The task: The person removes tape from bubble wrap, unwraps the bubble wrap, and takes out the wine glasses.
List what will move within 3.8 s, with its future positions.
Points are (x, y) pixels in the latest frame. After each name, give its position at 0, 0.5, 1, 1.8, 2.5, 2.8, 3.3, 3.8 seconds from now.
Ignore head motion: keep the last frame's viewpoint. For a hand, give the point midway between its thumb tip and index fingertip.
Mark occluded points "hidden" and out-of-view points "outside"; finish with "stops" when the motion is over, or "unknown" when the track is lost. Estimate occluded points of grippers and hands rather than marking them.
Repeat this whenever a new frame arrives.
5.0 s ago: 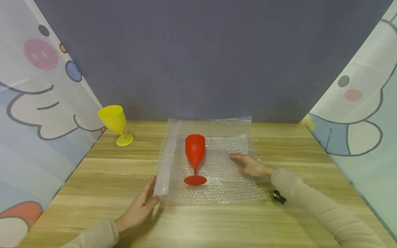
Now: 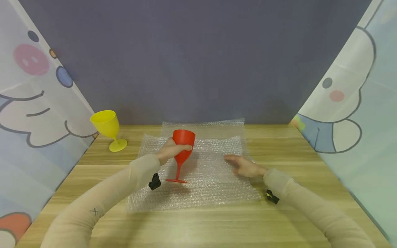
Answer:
red plastic wine glass: (182, 154) (167, 152) (153, 145) (108, 135) (103, 143) (101, 142) (102, 145) (101, 146)
left hand: (184, 146) (167, 142) (150, 135) (100, 127) (92, 136) (90, 137) (91, 139) (91, 141)

